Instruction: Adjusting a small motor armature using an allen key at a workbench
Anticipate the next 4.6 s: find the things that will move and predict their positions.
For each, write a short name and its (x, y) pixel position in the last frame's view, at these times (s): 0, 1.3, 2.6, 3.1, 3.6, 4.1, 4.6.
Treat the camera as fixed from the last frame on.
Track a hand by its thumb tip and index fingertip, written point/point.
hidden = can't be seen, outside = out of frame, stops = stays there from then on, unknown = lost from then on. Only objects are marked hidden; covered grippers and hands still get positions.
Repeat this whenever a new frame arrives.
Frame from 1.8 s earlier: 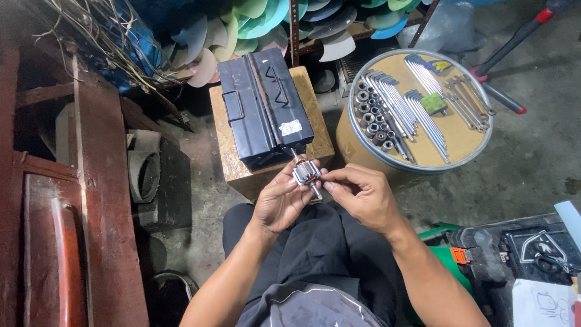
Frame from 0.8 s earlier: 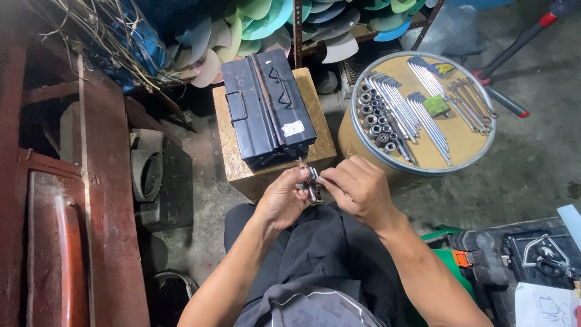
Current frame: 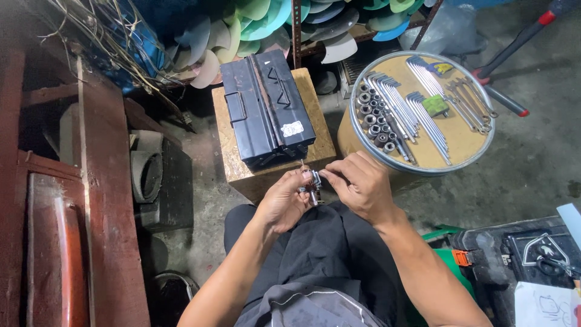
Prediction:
left hand: (311, 174)/(305, 172) (313, 191)/(311, 163) (305, 193)/(309, 166) (301, 190)/(307, 162) (297, 184)/(303, 156) (295, 179)/(305, 158) (304, 169)/(300, 165)
right hand: (323, 168)/(328, 168) (327, 166)/(336, 169) (330, 172)/(338, 174) (329, 173)/(335, 175) (326, 185)/(324, 183) (324, 186)/(319, 182) (319, 179)/(319, 177)

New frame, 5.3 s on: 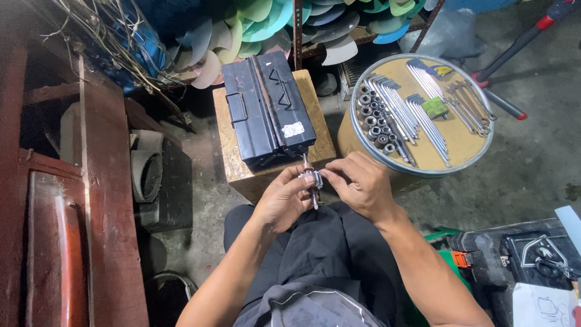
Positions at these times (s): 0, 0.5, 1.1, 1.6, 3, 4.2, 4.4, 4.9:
left hand: (315, 178)/(307, 169) (316, 191)/(312, 165) (310, 192)/(313, 165) (307, 192)/(313, 164) (298, 179)/(308, 160) (314, 177)/(305, 171) (319, 184)/(308, 171) (317, 193)/(314, 168)
right hand: (323, 169)/(327, 169) (327, 171)/(331, 169) (332, 171)/(337, 169) (334, 173)/(338, 173) (325, 187)/(323, 184) (323, 170)/(324, 169) (324, 169)/(326, 169) (328, 170)/(334, 170)

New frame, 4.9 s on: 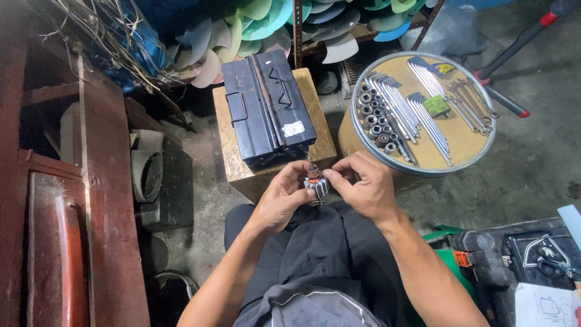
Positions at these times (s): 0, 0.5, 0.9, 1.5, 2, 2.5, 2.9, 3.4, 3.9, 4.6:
small motor armature: (316, 186) (319, 188) (317, 186) (308, 172) (307, 167) (304, 173) (309, 177) (314, 185) stops
left hand: (316, 193)/(313, 167) (315, 196)/(317, 167) (309, 194)/(313, 165) (300, 182)/(308, 156) (298, 175)/(303, 156) (304, 171)/(300, 166) (311, 173)/(303, 168) (321, 190)/(310, 169) (318, 192)/(316, 162) (307, 192)/(312, 164)
right hand: (327, 170)/(333, 170) (334, 171)/(339, 172) (332, 173)/(337, 174) (329, 182)/(328, 180) (329, 186)/(326, 183) (322, 177)/(318, 178) (321, 171)/(319, 170) (326, 166)/(326, 165) (332, 167)/(338, 167) (333, 173)/(337, 173)

